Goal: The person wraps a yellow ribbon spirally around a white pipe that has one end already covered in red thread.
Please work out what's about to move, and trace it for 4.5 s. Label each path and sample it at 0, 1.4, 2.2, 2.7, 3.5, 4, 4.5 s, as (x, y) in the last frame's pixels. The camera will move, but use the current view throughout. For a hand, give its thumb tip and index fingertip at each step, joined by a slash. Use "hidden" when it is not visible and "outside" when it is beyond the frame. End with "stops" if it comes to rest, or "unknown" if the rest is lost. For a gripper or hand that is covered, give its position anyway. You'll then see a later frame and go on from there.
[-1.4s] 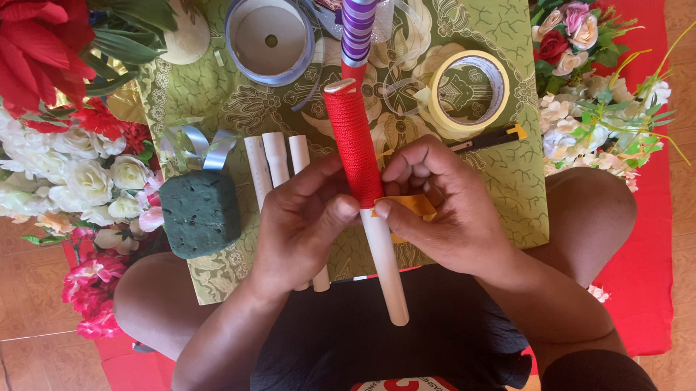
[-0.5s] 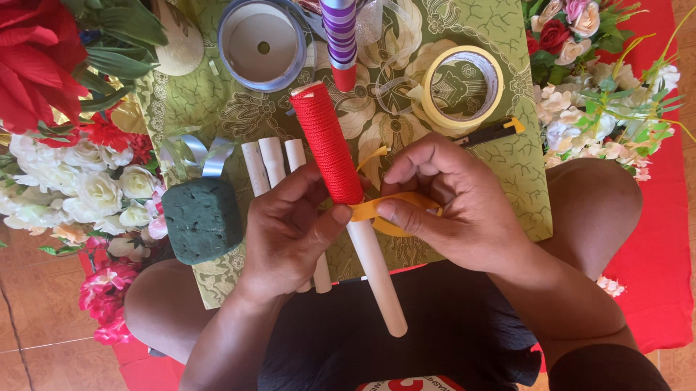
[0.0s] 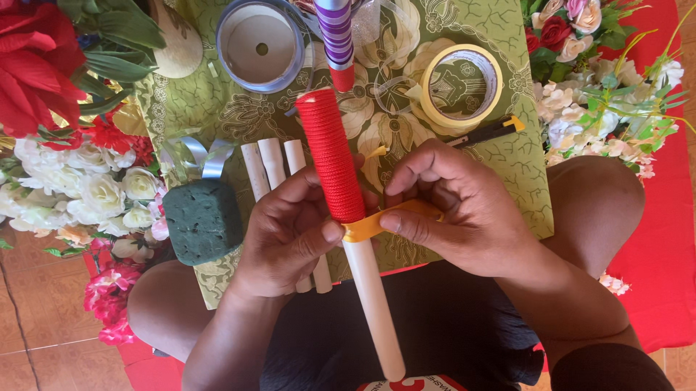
white pipe with red thread-wrapped end: (353, 231) (359, 232) (366, 224) (361, 228) (342, 230) (339, 230) (333, 228)
yellow satin ribbon: (389, 217) (392, 215) (383, 221) (375, 224) (380, 220) stops
left hand: (340, 234)/(353, 170) (337, 230)/(330, 159) (344, 222)/(341, 151) (349, 223)/(346, 158) (313, 212)/(319, 153) (309, 208)/(316, 149) (300, 200)/(305, 159)
right hand: (383, 222)/(392, 195) (385, 217)/(387, 204) (378, 214)/(384, 195) (372, 220)/(378, 200) (384, 223)/(388, 202) stops

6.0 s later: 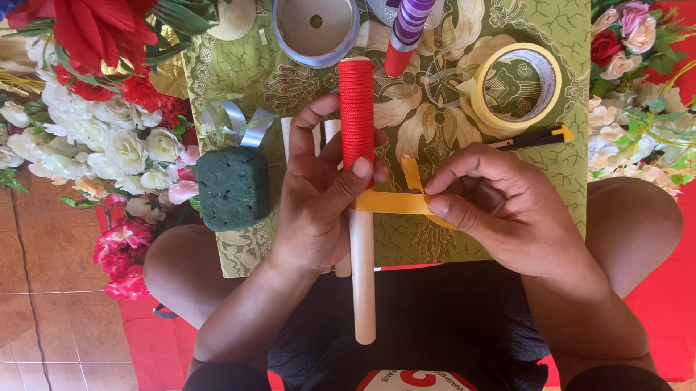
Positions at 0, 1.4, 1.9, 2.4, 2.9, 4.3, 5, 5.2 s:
white pipe with red thread-wrapped end: (360, 202) (342, 202) (333, 204) (329, 207) (328, 203) (319, 198) stops
yellow satin ribbon: (411, 203) (400, 218) (394, 223) (389, 227) (385, 229) (374, 228) stops
left hand: (368, 167)/(336, 105) (313, 155)/(319, 123) (302, 157)/(310, 127) (288, 158)/(299, 113) (287, 150)/(316, 104) (283, 138)/(302, 107) (301, 152)/(286, 101) (301, 151)/(285, 94)
right hand: (431, 203)/(434, 192) (420, 222)/(419, 211) (415, 229)/(414, 218) (414, 233)/(413, 224) (410, 239)/(409, 230) (401, 236)/(400, 223) (395, 238)/(394, 225) (395, 238)/(394, 225)

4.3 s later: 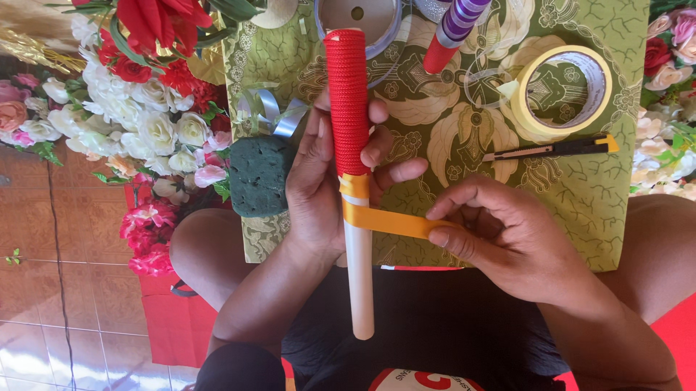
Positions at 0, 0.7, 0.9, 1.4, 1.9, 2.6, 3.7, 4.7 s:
white pipe with red thread-wrapped end: (355, 190) (353, 190) (353, 190) (366, 190) (384, 198) (393, 212) (414, 227) (441, 282)
yellow satin ribbon: (405, 225) (401, 227) (400, 226) (400, 218) (413, 217) (421, 215) (451, 231) (483, 253)
left hand: (325, 127)/(345, 97) (342, 143)/(330, 91) (342, 142)/(329, 83) (351, 136)/(371, 97) (361, 142)/(378, 125) (374, 165)/(394, 123) (398, 256)/(302, 118) (464, 295)/(443, 276)
right hand: (432, 235)/(432, 222) (425, 237)/(425, 224) (425, 237)/(425, 223) (418, 220)/(409, 219) (398, 229)/(399, 225) (402, 237)/(398, 224) (435, 256)/(429, 243) (478, 296)/(468, 266)

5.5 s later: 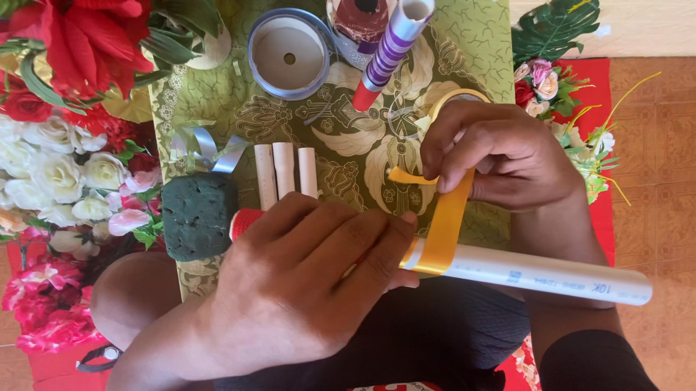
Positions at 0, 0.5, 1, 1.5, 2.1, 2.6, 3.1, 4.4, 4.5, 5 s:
white pipe with red thread-wrapped end: (413, 254) (400, 247) (384, 223) (357, 196) (331, 163) (324, 160) (338, 173) (363, 188) (364, 188) (375, 191)
yellow satin ribbon: (447, 219) (432, 213) (418, 201) (390, 194) (401, 186) (401, 192) (416, 201) (448, 182) (449, 179) (433, 180)
left hand: (423, 266)/(405, 226) (378, 248)/(386, 221) (372, 239)/(363, 197) (351, 210)/(337, 174) (292, 161)/(329, 140) (273, 161)/(321, 138) (297, 173)/(340, 150) (331, 181)/(367, 174) (335, 176)/(368, 174) (358, 181)/(380, 183)
right hand: (453, 186)/(444, 188) (424, 177)/(431, 183) (426, 172)/(422, 173) (423, 200)/(419, 194) (409, 208)/(407, 196) (422, 201)/(404, 207) (424, 220)/(431, 211) (441, 185)/(451, 165) (444, 178)/(447, 166) (434, 163)/(445, 161)

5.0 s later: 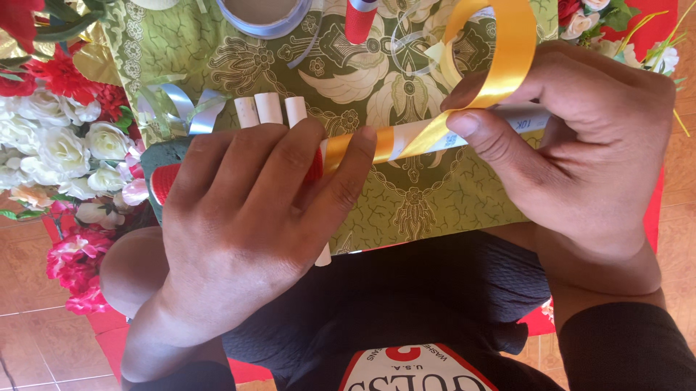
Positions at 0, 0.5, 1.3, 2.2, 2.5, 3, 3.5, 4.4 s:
white pipe with red thread-wrapped end: (361, 148) (371, 154) (372, 158) (381, 129) (372, 134) (357, 60) (328, 105) outside
yellow satin ribbon: (440, 126) (439, 133) (446, 129) (460, 98) (430, 122) (407, 140) (402, 166) (341, 109)
left hand: (339, 136)/(367, 136) (347, 152)/(365, 148) (343, 175)/(351, 192) (424, 228)/(352, 166) (421, 198)/(383, 149) (391, 184)/(377, 131) (358, 197)/(361, 140) (279, 172)/(223, 117)
right hand: (441, 102)/(455, 99) (445, 102)/(464, 111) (444, 128)/(468, 122) (454, 113)/(454, 107) (428, 139)/(426, 142) (428, 150)/(411, 128) (447, 170)/(456, 150) (460, 147)/(491, 115)

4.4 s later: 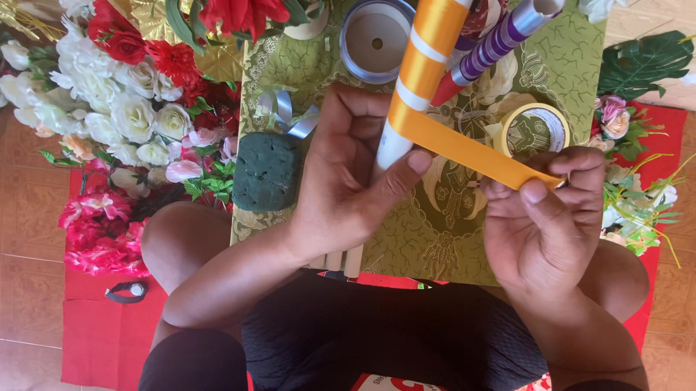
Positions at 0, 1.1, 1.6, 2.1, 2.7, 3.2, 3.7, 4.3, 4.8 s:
white pipe with red thread-wrapped end: (438, 27) (446, 24) (453, 32) (464, 31) (472, 7) (462, 7) (471, 8) (472, 5) (470, 11)
yellow satin ribbon: (444, 140) (448, 146) (440, 151) (439, 155) (446, 158) stops
left hand: (424, 160)/(396, 116) (405, 145)/(425, 101) (417, 155)/(429, 118) (439, 168)/(412, 130) (421, 156)/(428, 120) (418, 142)/(445, 126) (452, 175)/(451, 122) (437, 161)/(436, 127) (425, 155)/(444, 121)
right hand: (533, 188)/(559, 172) (512, 190)/(532, 184) (501, 190)/(522, 184) (502, 192)/(521, 185) (500, 194)/(520, 189) (494, 190)/(513, 184) (490, 190)/(506, 185) stops

